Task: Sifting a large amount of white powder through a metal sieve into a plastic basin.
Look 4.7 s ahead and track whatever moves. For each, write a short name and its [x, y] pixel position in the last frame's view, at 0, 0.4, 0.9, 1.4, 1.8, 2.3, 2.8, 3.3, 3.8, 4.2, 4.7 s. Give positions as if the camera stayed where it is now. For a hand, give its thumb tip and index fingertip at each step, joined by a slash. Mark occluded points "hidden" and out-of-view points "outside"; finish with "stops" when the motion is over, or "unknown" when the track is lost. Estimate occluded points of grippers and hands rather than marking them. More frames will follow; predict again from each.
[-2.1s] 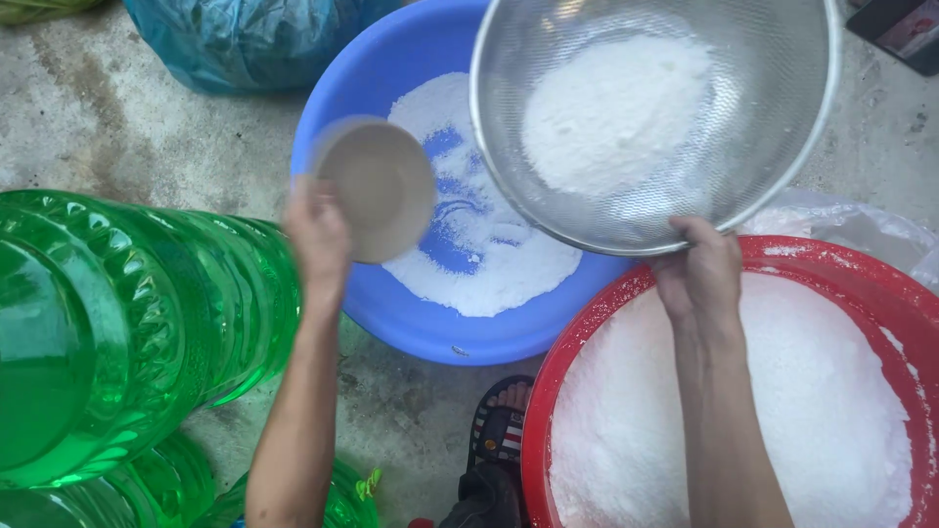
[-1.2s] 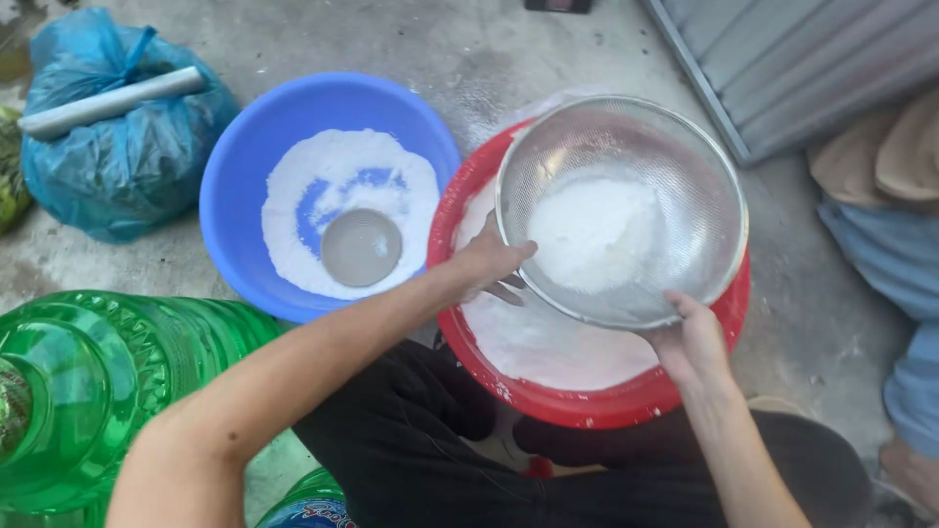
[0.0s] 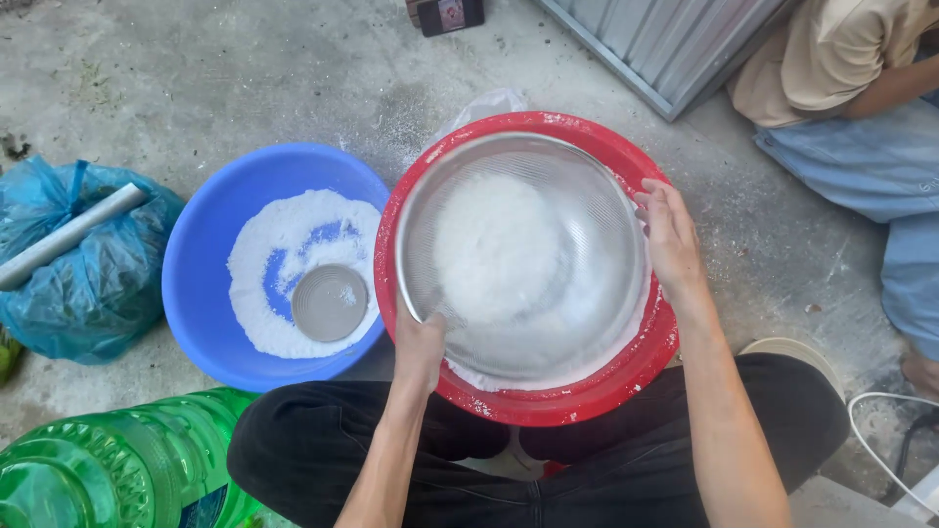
round metal sieve: [522, 255] [529, 277] [522, 260] [519, 266] [505, 251] [532, 288] [499, 244] [531, 279] [491, 242] [492, 236] [536, 280]
left hand: [439, 319]/[409, 270] [451, 342]/[421, 296] [448, 332]/[417, 283] [441, 334]/[418, 289] [442, 324]/[414, 282] [444, 341]/[422, 284] [443, 321]/[409, 283] [449, 334]/[424, 280] [431, 319]/[403, 281] [439, 317]/[401, 276] [448, 335]/[421, 289]

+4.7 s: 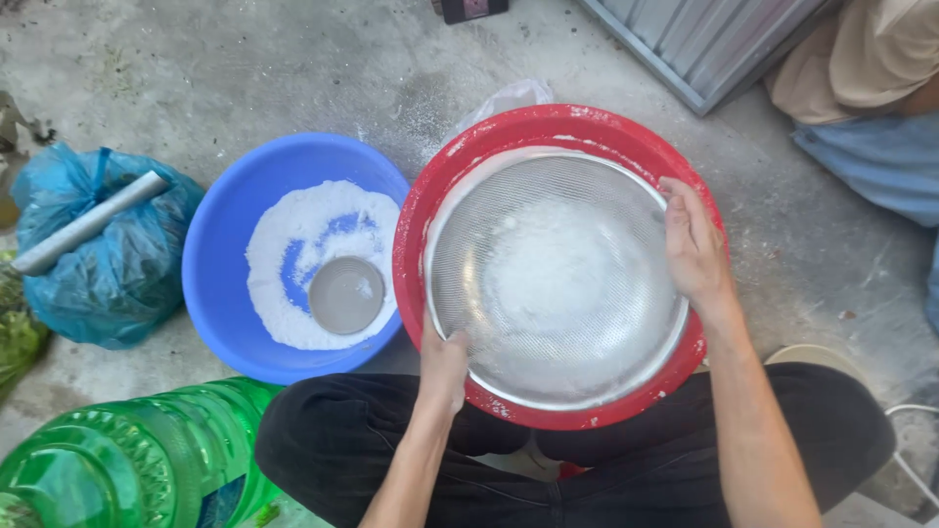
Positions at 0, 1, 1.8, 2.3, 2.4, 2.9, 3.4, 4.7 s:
round metal sieve: [558, 279] [513, 243] [528, 265] [526, 252] [488, 226] [555, 220] [662, 146] [672, 157]
left hand: [466, 334]/[438, 285] [445, 318]/[415, 274] [445, 331]/[414, 282] [448, 326]/[414, 282] [437, 315]/[397, 272] [469, 299]/[431, 254] [587, 295]/[600, 262] [587, 354]/[599, 325]
right hand: [679, 197]/[667, 180] [674, 191]/[657, 171] [674, 193]/[659, 173] [685, 194]/[658, 179] [689, 201]/[660, 188] [642, 289]/[636, 268] [736, 251]/[714, 229] [741, 250]/[712, 228]

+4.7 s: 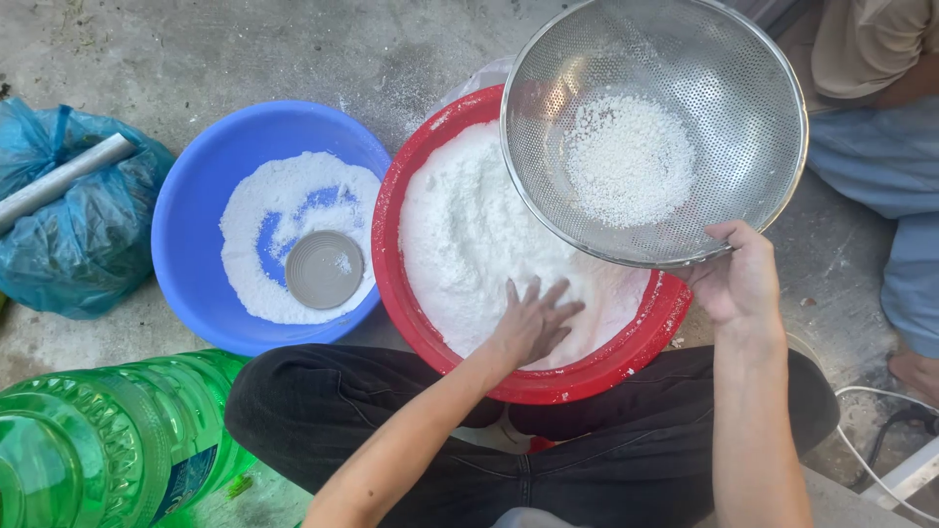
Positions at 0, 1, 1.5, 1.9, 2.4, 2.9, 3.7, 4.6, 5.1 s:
round metal sieve: [653, 129] [523, 232] [520, 230] [530, 223] [525, 220] [527, 228] [536, 219] [516, 231] [523, 220]
left hand: [564, 330]/[577, 301] [611, 259]/[607, 204] [582, 231]/[572, 184] [529, 210]/[560, 179] [592, 245]/[611, 200] [596, 264]/[600, 216] [604, 255]/[617, 203] [527, 206]/[538, 158] [584, 233]/[602, 193]
right hand: [717, 225]/[690, 203] [585, 319]/[586, 289] [578, 319]/[582, 283] [586, 317]/[588, 286] [582, 316]/[583, 287] [584, 318]/[586, 276] [585, 316]/[588, 287] [581, 319]/[581, 285] [580, 318]/[580, 289]

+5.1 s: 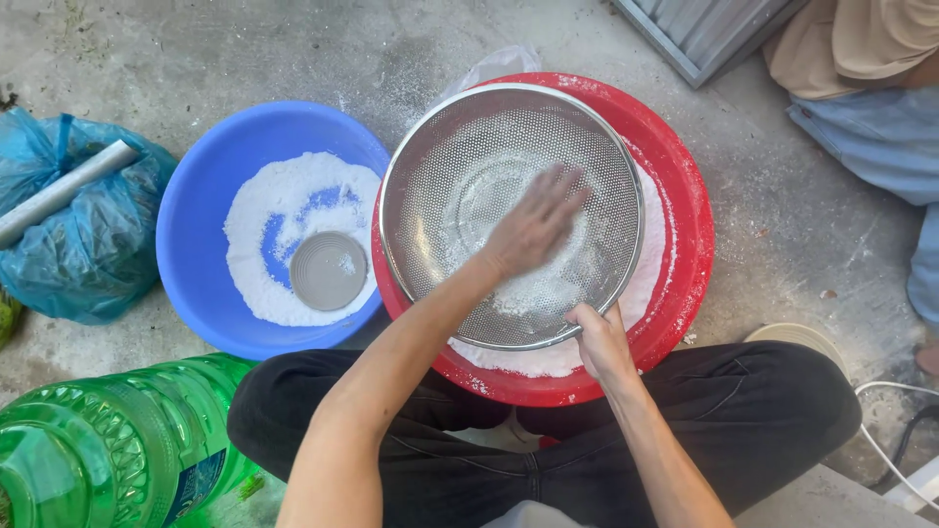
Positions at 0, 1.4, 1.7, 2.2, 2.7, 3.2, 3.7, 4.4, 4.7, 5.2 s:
round metal sieve: [511, 216] [493, 234] [496, 233] [502, 224] [503, 222] [503, 224] [502, 217] [502, 225] [518, 215] [508, 215]
left hand: [572, 227]/[588, 186] [574, 231]/[553, 181] [541, 205]/[546, 158] [579, 252]/[587, 200] [582, 247]/[575, 192] [572, 222]/[562, 169] [536, 179]/[518, 133] [574, 229]/[557, 183] [554, 273]/[556, 250] [593, 277]/[606, 217]

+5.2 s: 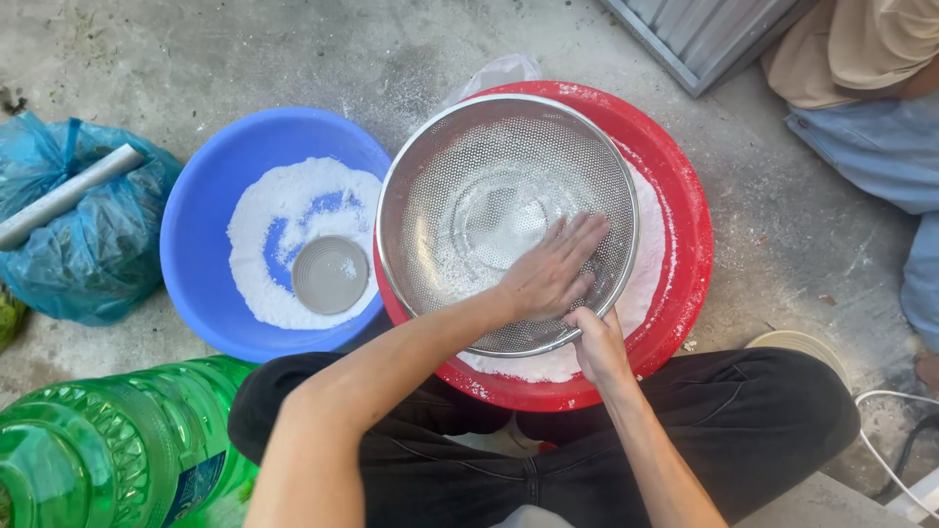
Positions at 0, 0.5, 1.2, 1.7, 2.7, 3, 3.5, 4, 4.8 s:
round metal sieve: [508, 226] [497, 226] [510, 224] [512, 223] [520, 208] [510, 217] [511, 218] [512, 211] [499, 227]
left hand: [593, 286]/[604, 227] [574, 191]/[536, 149] [565, 298]/[571, 234] [555, 236]/[556, 190] [545, 231]/[567, 190] [563, 268]/[573, 219] [521, 222]/[525, 180] [517, 231]/[526, 184] [568, 284]/[597, 246]
right hand: [568, 314]/[569, 306] [564, 322]/[559, 297] [572, 319]/[572, 285] [571, 320]/[572, 285] [572, 312]/[579, 284] [571, 316]/[577, 279] [573, 314]/[580, 279] [573, 311]/[575, 278] [569, 314]/[578, 271]

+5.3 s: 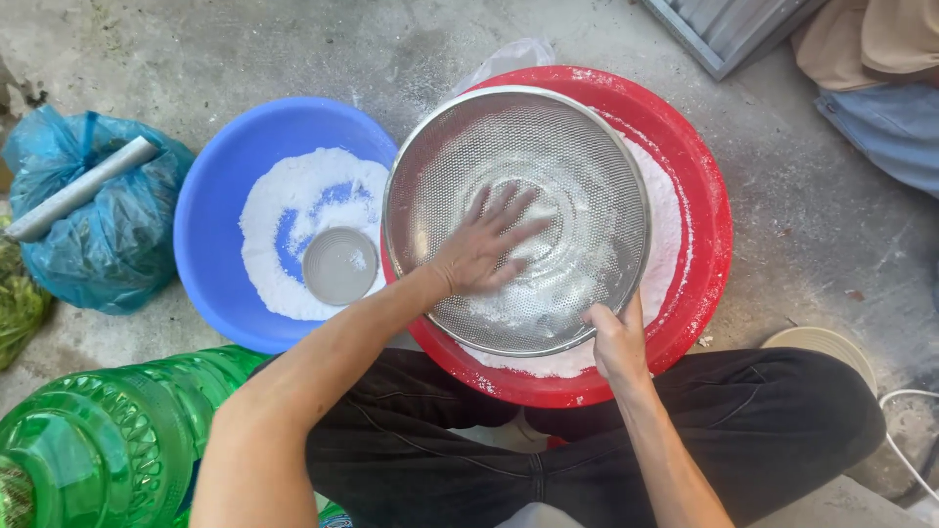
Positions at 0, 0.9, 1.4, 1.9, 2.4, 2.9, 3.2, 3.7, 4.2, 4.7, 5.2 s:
round metal sieve: [516, 221] [526, 212] [526, 212] [522, 218] [519, 214] [519, 214] [523, 209] [521, 215] [514, 182] [404, 75] [351, 111]
small gray bowl: [340, 265] [340, 265] [340, 265] [340, 265] [340, 265] [340, 265] [340, 265] [340, 265] [340, 265] [340, 265] [378, 308]
left hand: [525, 256]/[548, 215] [580, 252]/[611, 215] [576, 257]/[587, 213] [533, 223]/[556, 185] [522, 197]/[544, 155] [579, 266]/[605, 227] [537, 214]/[557, 180] [535, 206]/[561, 172] [551, 213]/[575, 172] [257, 192]/[255, 186] [349, 295]/[346, 296]
right hand: [590, 312]/[600, 266] [588, 312]/[602, 264] [588, 311]/[609, 262] [586, 315]/[600, 266] [588, 313]/[609, 260] [585, 314]/[604, 261] [582, 314]/[599, 261] [583, 311]/[602, 256] [576, 283]/[586, 234] [484, 150]/[492, 120] [425, 143]/[418, 145]

